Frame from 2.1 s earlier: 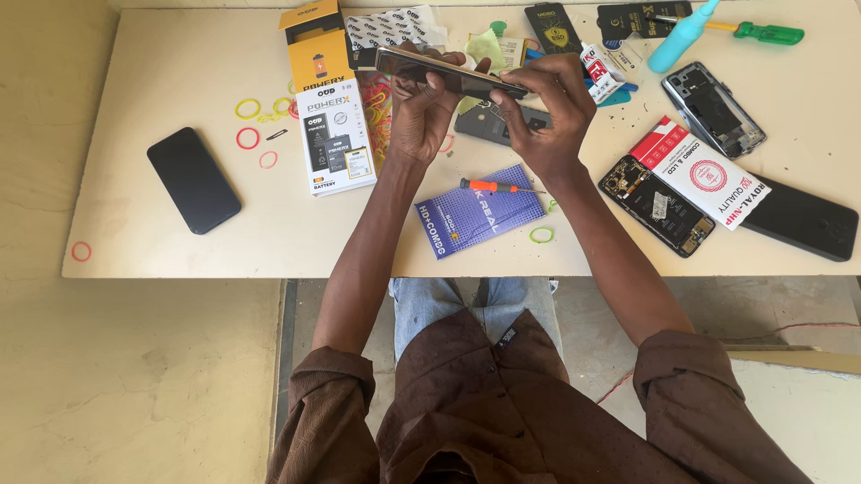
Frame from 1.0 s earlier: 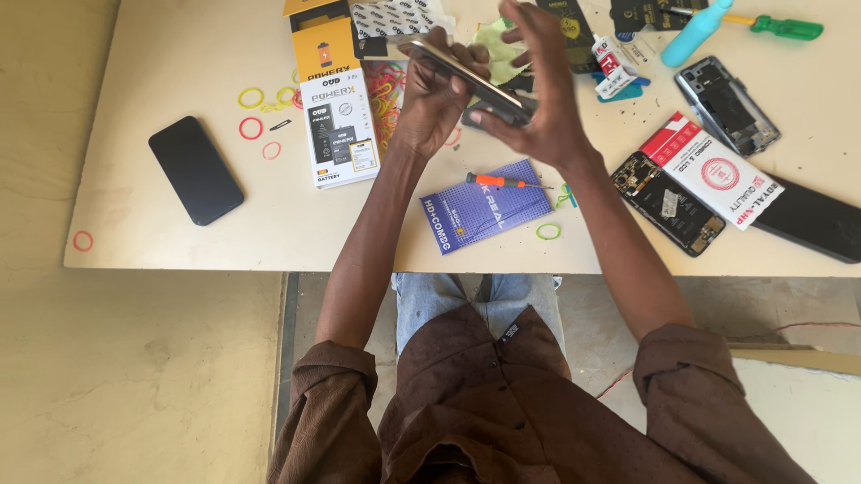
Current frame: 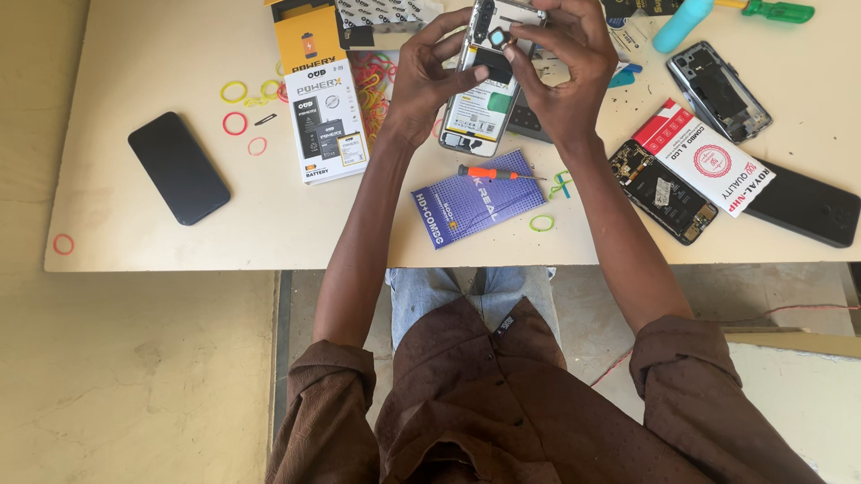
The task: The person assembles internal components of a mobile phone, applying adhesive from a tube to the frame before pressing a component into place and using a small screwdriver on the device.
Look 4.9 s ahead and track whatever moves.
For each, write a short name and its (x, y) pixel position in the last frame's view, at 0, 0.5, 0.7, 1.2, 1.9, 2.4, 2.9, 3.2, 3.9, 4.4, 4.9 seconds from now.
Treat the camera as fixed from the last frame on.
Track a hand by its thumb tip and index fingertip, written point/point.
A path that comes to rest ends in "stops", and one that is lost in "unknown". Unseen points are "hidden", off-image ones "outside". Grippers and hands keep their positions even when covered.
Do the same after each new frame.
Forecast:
opened smartphone with exposed battery: (490, 78) (489, 86) (490, 88) (491, 92) (498, 89) (496, 89) (486, 92) (488, 91) (434, 67) (464, 100) (460, 94)
left hand: (488, 80)/(480, 14) (492, 62)/(473, 22) (496, 67)/(476, 23) (489, 59)/(490, 25) (490, 56)/(493, 16) (490, 54)/(489, 15) (482, 47)/(475, 16) (483, 48)/(481, 19) (419, 30)/(424, 20) (489, 71)/(478, 72) (479, 60)/(479, 71)
right hand: (511, 49)/(514, 32) (515, 51)/(513, 36) (514, 52)/(518, 37) (509, 62)/(514, 43) (508, 55)/(529, 42) (508, 61)/(522, 30) (497, 62)/(514, 33) (511, 55)/(516, 35) (509, 105)/(516, 94) (509, 82)/(513, 73) (507, 100)/(510, 95)

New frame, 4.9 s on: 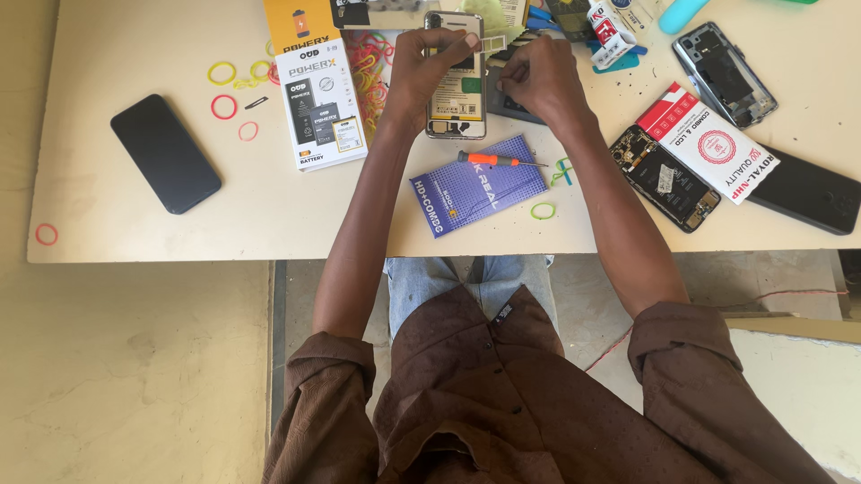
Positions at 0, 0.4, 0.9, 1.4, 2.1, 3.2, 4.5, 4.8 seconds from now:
left hand: (474, 41)/(474, 53) (466, 35)/(469, 41) (479, 38)/(480, 45) (487, 51)/(483, 48) stops
right hand: (502, 83)/(505, 78) (505, 46)/(503, 40) (502, 42)/(529, 16) (510, 49)/(532, 23) (495, 53)/(504, 49) (493, 48)/(496, 20) (495, 54)/(502, 23) (495, 55)/(501, 25)

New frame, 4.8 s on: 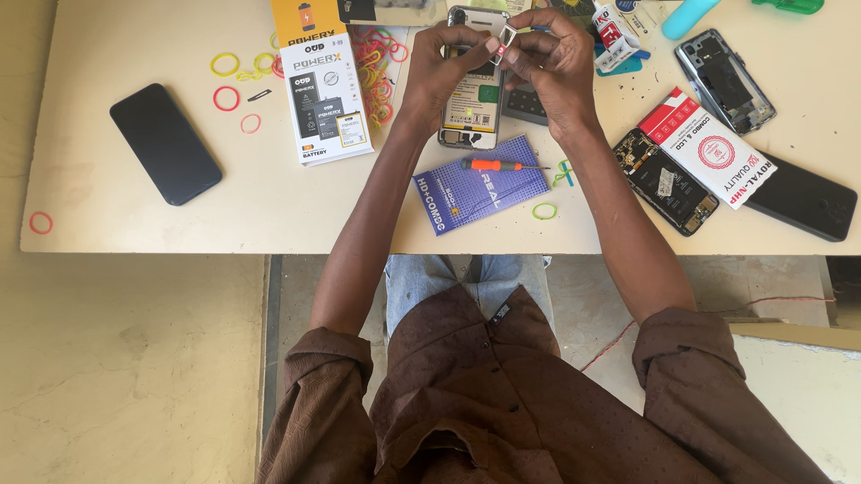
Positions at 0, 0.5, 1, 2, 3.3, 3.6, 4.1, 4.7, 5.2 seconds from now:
small silver SIM tray: (503, 43) (503, 33) (511, 33) (507, 34) (497, 37) (498, 40) (503, 46) (529, 33) (533, 27)
left hand: (497, 46)/(493, 50) (499, 40)/(493, 45) (503, 46)/(500, 47) (503, 47)/(500, 50) (498, 45)/(496, 51) (496, 44)/(492, 50) (500, 55)/(495, 53) (500, 50)/(501, 22) (482, 57)/(508, 34)
right hand: (503, 54)/(511, 25) (505, 51)/(512, 17) (509, 46)/(520, 20) (511, 44)/(515, 18) (507, 47)/(505, 35) (527, 31)/(526, 26) (509, 54)/(511, 42) (530, 36)/(533, 31) (533, 40)/(555, 12)

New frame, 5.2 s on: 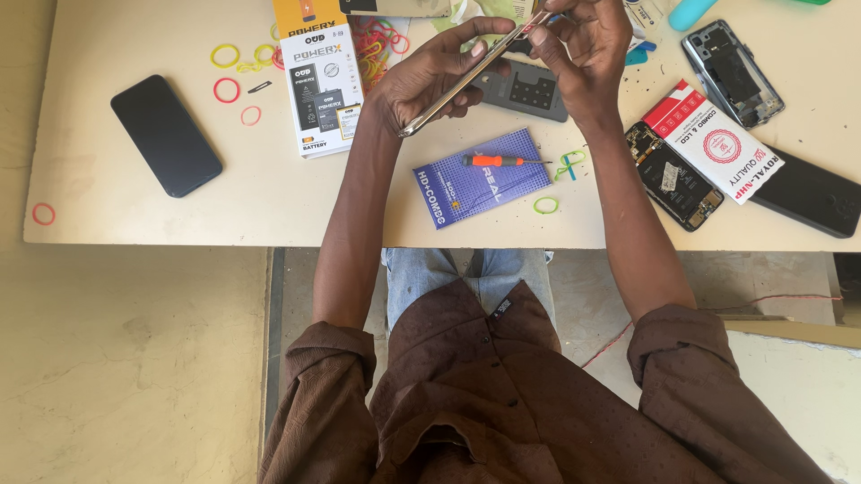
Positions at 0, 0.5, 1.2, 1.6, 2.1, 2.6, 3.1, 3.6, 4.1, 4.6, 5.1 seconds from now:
opened smartphone with exposed battery: (471, 75) (469, 79) (467, 83) (464, 78) (442, 53) (450, 59) (452, 56) (447, 51) (465, 51) stops
blue phone back cover with grey inside: (521, 89) (521, 89) (521, 89) (521, 89) (521, 89) (531, 92) (530, 95) (530, 85) (540, 19) (470, 39) (467, 41)
left hand: (483, 50)/(510, 26) (486, 51)/(512, 30) (486, 60)/(512, 34) (485, 47)/(499, 23) (448, 26)/outside (453, 23)/(446, 6) (433, 2)/outside outside/(467, 8) outside (408, 7)/(459, 2) (403, 8)/(453, 1)
right hand: (536, 32)/(558, 4) (529, 35)/(552, 23) (523, 39)/(542, 35) (550, 28)/(522, 33) (549, 80)/(547, 55) (571, 86)/(561, 65) (537, 121)/(536, 66) (538, 120)/(543, 60) (537, 19)/outside (453, 69)/(477, 21) (448, 77)/(468, 25)

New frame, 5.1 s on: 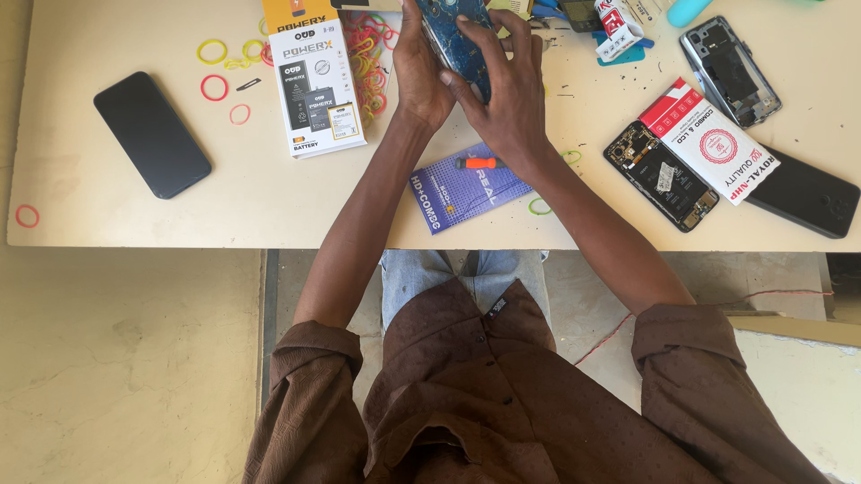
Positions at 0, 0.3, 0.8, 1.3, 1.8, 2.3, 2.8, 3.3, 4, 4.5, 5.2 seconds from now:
opened smartphone with exposed battery: (455, 51) (456, 51) (459, 53) (462, 50) (463, 50) hidden hidden hidden (468, 50) (483, 63) (485, 67)
blue phone back cover with grey inside: (463, 40) (463, 41) (470, 43) (465, 42) (463, 44) (462, 46) (487, 56) (492, 59) (547, 38) (536, 80) (536, 80)
left hand: (398, 5)/outside (402, 3)/(459, 1) (403, 3)/outside (406, 2)/outside outside (414, 0)/outside (445, 3)/(475, 15) outside/(490, 8) outside (463, 15)/outside (488, 24)/(488, 24)
right hand: (444, 76)/(464, 22) (446, 77)/(463, 25) (459, 76)/(474, 19) (453, 77)/(469, 13) (454, 79)/(463, 17) (455, 78)/(462, 18) outside/(516, 9) outside/(514, 3) (530, 33)/outside (516, 8)/outside (503, 24)/outside

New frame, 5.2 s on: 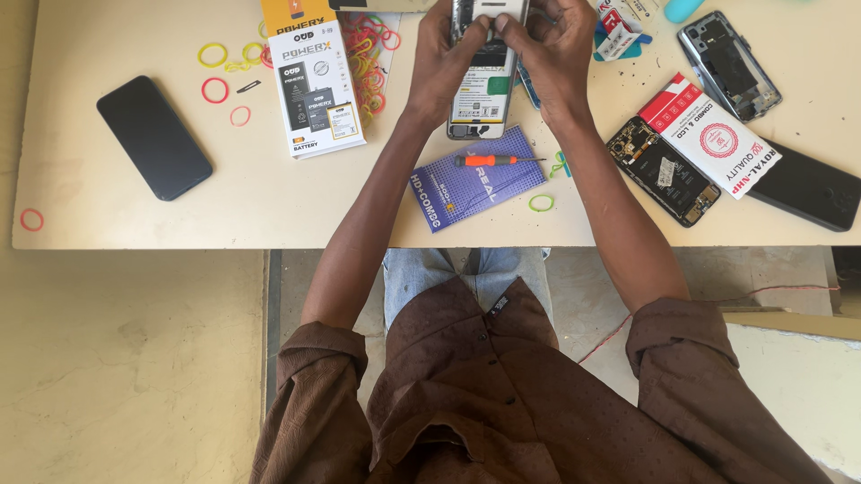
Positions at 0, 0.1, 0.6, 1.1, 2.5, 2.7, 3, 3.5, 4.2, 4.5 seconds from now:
opened smartphone with exposed battery: (483, 65) (482, 65) (492, 65) (499, 69) (447, 41) (449, 42) (448, 41) (445, 45) (471, 61) (470, 61)
blue phone back cover with grey inside: (527, 81) (527, 81) (527, 81) (527, 81) (527, 81) (527, 59) (523, 70) stops
red and white glue tube: (615, 28) (615, 28) (615, 28) (615, 28) (615, 28) (615, 28) (591, 32) (552, 38) (503, 45) (502, 49)
left hand: (485, 21)/(485, 22) (486, 26)/(484, 26) (471, 35)/(474, 5) (490, 39)/(492, 15) (434, 27)/(435, 12) (432, 26)/(442, 9) (421, 11)/outside outside (501, 34)/(485, 6) (498, 43)/outside
right hand: (501, 22)/outside (496, 24)/outside (503, 21)/outside (508, 9)/(524, 9) (568, 25)/(589, 12) (516, 69)/(543, 42) (591, 23)/outside unknown

